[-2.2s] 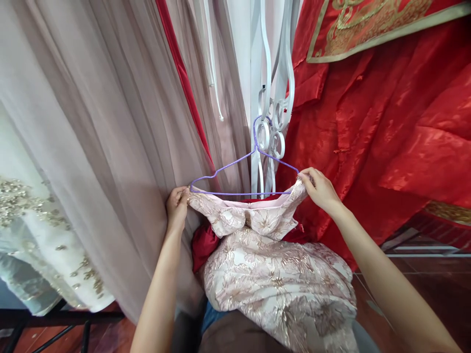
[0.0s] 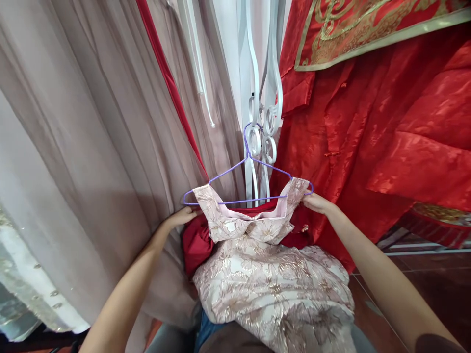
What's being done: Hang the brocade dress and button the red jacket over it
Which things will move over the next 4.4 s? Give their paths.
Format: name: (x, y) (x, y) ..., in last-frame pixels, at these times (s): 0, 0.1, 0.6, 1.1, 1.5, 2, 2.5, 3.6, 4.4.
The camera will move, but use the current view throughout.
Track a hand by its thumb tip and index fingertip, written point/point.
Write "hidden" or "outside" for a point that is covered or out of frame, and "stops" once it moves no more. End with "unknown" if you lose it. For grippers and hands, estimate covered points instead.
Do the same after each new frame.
red velvet jacket: (249, 210) (249, 206) (252, 190) (251, 191) (259, 203) (259, 204) (254, 205) (253, 202) (252, 201)
left hand: (204, 213)/(202, 208) (203, 202)/(202, 200) (198, 191)/(199, 184) (205, 196)/(200, 188) (242, 205)/(239, 201) (246, 214)/(245, 203) (246, 215)/(244, 212) (253, 212)/(250, 213) (251, 214)/(255, 209)
right hand: (291, 196)/(292, 197) (294, 183)/(293, 185) (303, 172)/(309, 162) (290, 200)/(295, 192) (264, 218)/(261, 208) (259, 224)/(258, 215) (260, 215)/(259, 211) (257, 209)/(253, 205) (256, 209)/(252, 205)

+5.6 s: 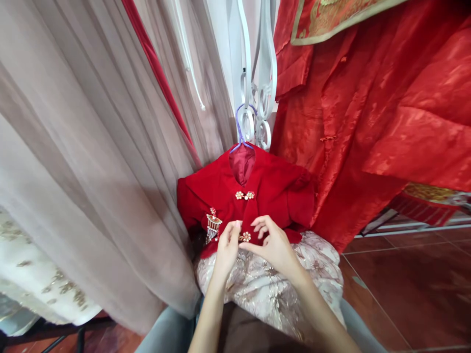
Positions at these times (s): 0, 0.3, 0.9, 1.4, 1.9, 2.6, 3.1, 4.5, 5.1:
left hand: (241, 224)/(244, 229) (223, 222)/(214, 222) (218, 218)/(212, 218) (218, 218)/(215, 216) (218, 219)/(216, 215) (219, 221)/(218, 216) (214, 223)/(214, 221) (224, 242)/(222, 241) (223, 238)/(224, 239)
right hand: (245, 238)/(256, 228) (246, 237)/(252, 232) (238, 238)/(237, 232) (221, 220)/(217, 212) (224, 217)/(220, 214) (226, 216)/(220, 212) (232, 220)/(226, 216) (231, 244)/(224, 240) (232, 240)/(220, 224)

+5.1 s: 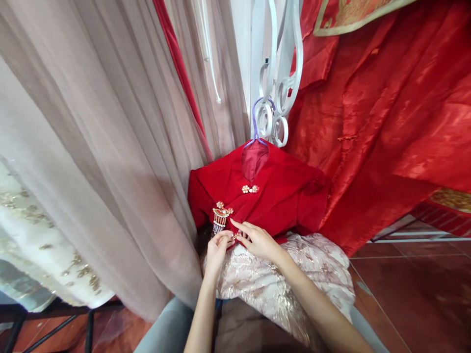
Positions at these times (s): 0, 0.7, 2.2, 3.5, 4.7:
left hand: (232, 234)/(232, 235) (235, 240)/(234, 236) (238, 241)/(234, 238) (240, 242)/(234, 242) (244, 199)/(242, 193)
right hand: (240, 237)/(229, 220) (238, 234)/(229, 219) (242, 240)/(240, 235) (243, 241)/(241, 238) (255, 252)/(250, 242)

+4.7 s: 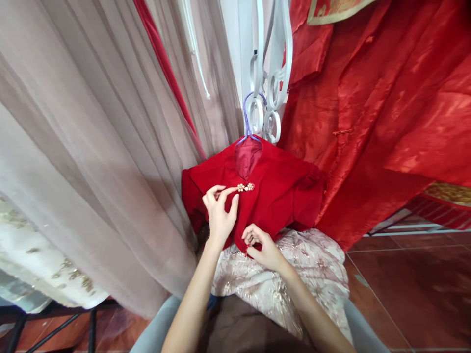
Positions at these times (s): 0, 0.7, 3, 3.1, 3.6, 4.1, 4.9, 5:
pale pink brocade dress: (265, 277) (265, 277) (269, 257) stops
red velvet jacket: (252, 196) (254, 196) (250, 175) (250, 180) (258, 191) stops
left hand: (237, 198)/(235, 192) (247, 190)/(250, 192) (202, 184)/(201, 185) (211, 198)/(211, 199) (192, 175)/(192, 167) (179, 180)/(178, 178) (225, 167)/(225, 168) (220, 165)/(220, 166)
right hand: (249, 250)/(244, 241) (250, 247)/(247, 242) (295, 165)/(302, 182) (296, 164)/(300, 179) (300, 165)/(298, 163) (320, 168)/(320, 167) (332, 177)/(333, 177) (335, 176)/(335, 176)

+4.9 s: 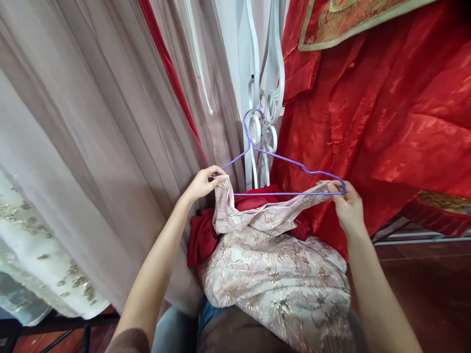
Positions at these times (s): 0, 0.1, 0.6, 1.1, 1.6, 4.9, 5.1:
pale pink brocade dress: (268, 265) (268, 262) (266, 261) (266, 265) (263, 262) (266, 278) (266, 278)
red velvet jacket: (254, 200) (254, 200) (254, 200) (254, 200) (254, 200) (254, 182) (252, 175)
left hand: (225, 175)/(225, 177) (221, 174)/(220, 174) (214, 170)/(214, 171) (225, 179)/(226, 180) (177, 194)/(175, 195) (196, 155)/(202, 163) (192, 161)/(199, 169)
right hand: (327, 185)/(328, 185) (330, 184)/(330, 184) (335, 184)/(336, 183) (299, 167)/(299, 168) (293, 170)/(291, 171) (290, 157)/(287, 159) (298, 159)/(294, 158)

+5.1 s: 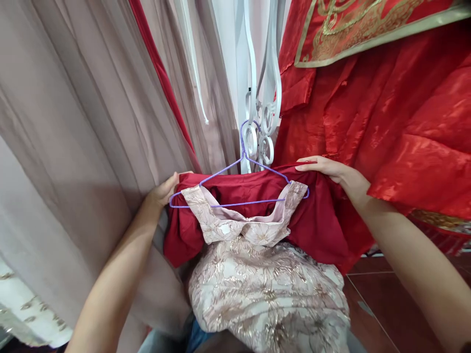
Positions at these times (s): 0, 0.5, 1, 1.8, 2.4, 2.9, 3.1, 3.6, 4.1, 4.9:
red velvet jacket: (249, 191) (244, 192) (251, 200) (250, 207) (249, 216) stops
left hand: (188, 170)/(195, 178) (198, 188)/(191, 192) (233, 208)/(231, 209) (241, 215)/(241, 202) (243, 221)/(238, 219) (247, 224)/(243, 220) (244, 222)/(245, 219) (244, 220)/(247, 218) (235, 215)/(242, 221) (237, 227)/(249, 230)
right hand: (295, 172)/(292, 170) (285, 180)/(290, 189) (248, 203)/(249, 206) (251, 218)/(246, 211) (253, 220)/(244, 201) (251, 221)/(243, 215) (251, 219)/(242, 214) (252, 215)/(243, 211) (250, 233)/(252, 218) (263, 243)/(265, 240)

